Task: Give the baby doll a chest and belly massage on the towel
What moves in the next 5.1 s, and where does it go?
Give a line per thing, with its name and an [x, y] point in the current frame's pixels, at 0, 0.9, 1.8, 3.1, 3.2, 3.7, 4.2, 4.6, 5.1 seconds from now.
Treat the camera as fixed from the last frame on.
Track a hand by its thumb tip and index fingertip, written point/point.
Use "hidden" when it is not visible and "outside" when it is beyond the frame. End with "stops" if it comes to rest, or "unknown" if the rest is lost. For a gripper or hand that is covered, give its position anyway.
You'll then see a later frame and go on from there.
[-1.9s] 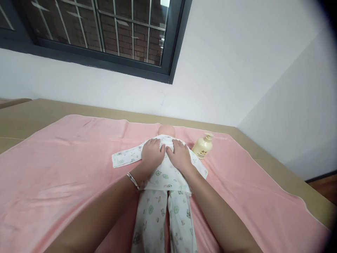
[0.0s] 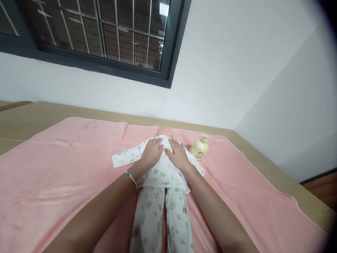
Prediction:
left hand: [162, 145]/[164, 140] [161, 146]/[163, 145] [161, 147]/[161, 143] [161, 148]/[160, 151] [161, 147]/[161, 148] [162, 147]/[161, 140] [156, 145]/[160, 141] [151, 136]/[155, 135] [176, 138]/[177, 139]
right hand: [166, 148]/[168, 140] [166, 150]/[165, 146] [167, 149]/[170, 141] [167, 151]/[168, 147] [167, 150]/[170, 144] [166, 149]/[169, 139] [163, 151]/[161, 143] [162, 151]/[161, 143] [182, 146]/[185, 134]

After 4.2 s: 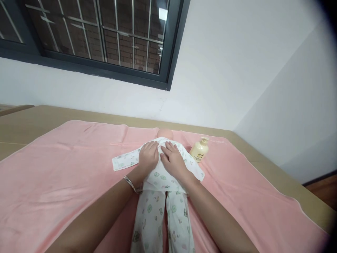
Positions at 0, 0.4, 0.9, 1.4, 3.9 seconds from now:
left hand: [156, 147]/[160, 143] [151, 139]/[155, 137] [175, 141]/[177, 141] [188, 125]/[198, 130] [181, 151]/[184, 145]
right hand: [163, 153]/[161, 145] [162, 153]/[161, 146] [182, 148]/[185, 136] [200, 140]/[199, 134] [172, 149]/[178, 127]

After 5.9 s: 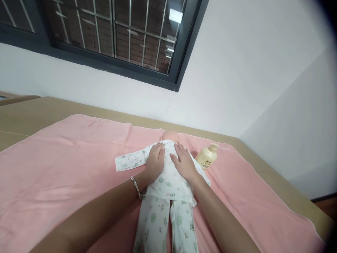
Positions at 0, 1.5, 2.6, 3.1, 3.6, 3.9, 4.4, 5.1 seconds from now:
left hand: [162, 148]/[166, 145] [169, 154]/[169, 146] [167, 155]/[168, 147] [167, 156]/[168, 148] [167, 158]/[170, 155] [169, 156]/[168, 147] stops
right hand: [171, 154]/[174, 145] [174, 152]/[178, 144] [174, 154]/[176, 146] [172, 156]/[176, 148] [172, 160]/[175, 152] [174, 155]/[176, 146] unknown

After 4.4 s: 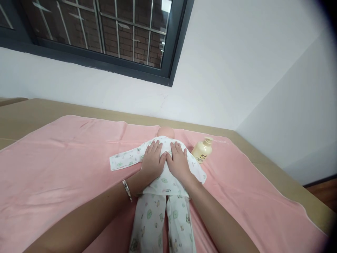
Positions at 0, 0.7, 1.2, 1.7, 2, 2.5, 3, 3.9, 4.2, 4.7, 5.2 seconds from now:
left hand: [163, 153]/[163, 145] [164, 154]/[164, 145] [163, 156]/[165, 150] [163, 157]/[166, 152] [164, 156]/[166, 147] [163, 156]/[164, 145] [163, 155]/[164, 152] [164, 156]/[164, 145] stops

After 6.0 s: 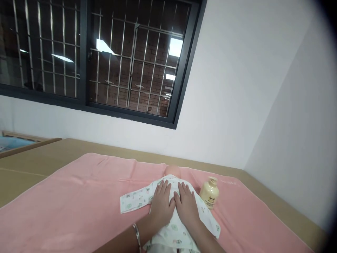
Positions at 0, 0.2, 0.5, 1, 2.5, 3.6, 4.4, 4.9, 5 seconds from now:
left hand: [171, 197]/[171, 184] [171, 197]/[171, 184] [172, 196]/[172, 184] [174, 195]/[175, 185] [175, 199]/[178, 196] [175, 197]/[178, 187] [174, 197]/[175, 189] [174, 196]/[175, 185] [174, 196]/[175, 185]
right hand: [177, 192]/[178, 183] [177, 192]/[178, 183] [177, 192]/[179, 183] [178, 191]/[180, 181] [181, 200]/[180, 192] [179, 194]/[179, 183] [179, 195]/[181, 191] [178, 194]/[181, 184] [178, 195]/[181, 184]

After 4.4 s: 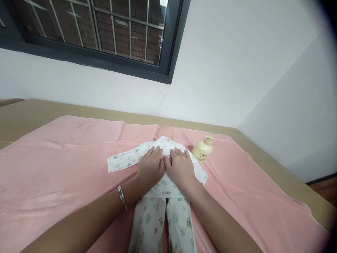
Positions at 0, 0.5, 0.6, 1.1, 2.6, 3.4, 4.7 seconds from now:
right hand: [167, 156]/[170, 152] [167, 155]/[170, 145] [167, 155]/[170, 145] [167, 155]/[171, 145] [165, 156]/[169, 144] [167, 154]/[168, 144] [166, 159]/[166, 148]

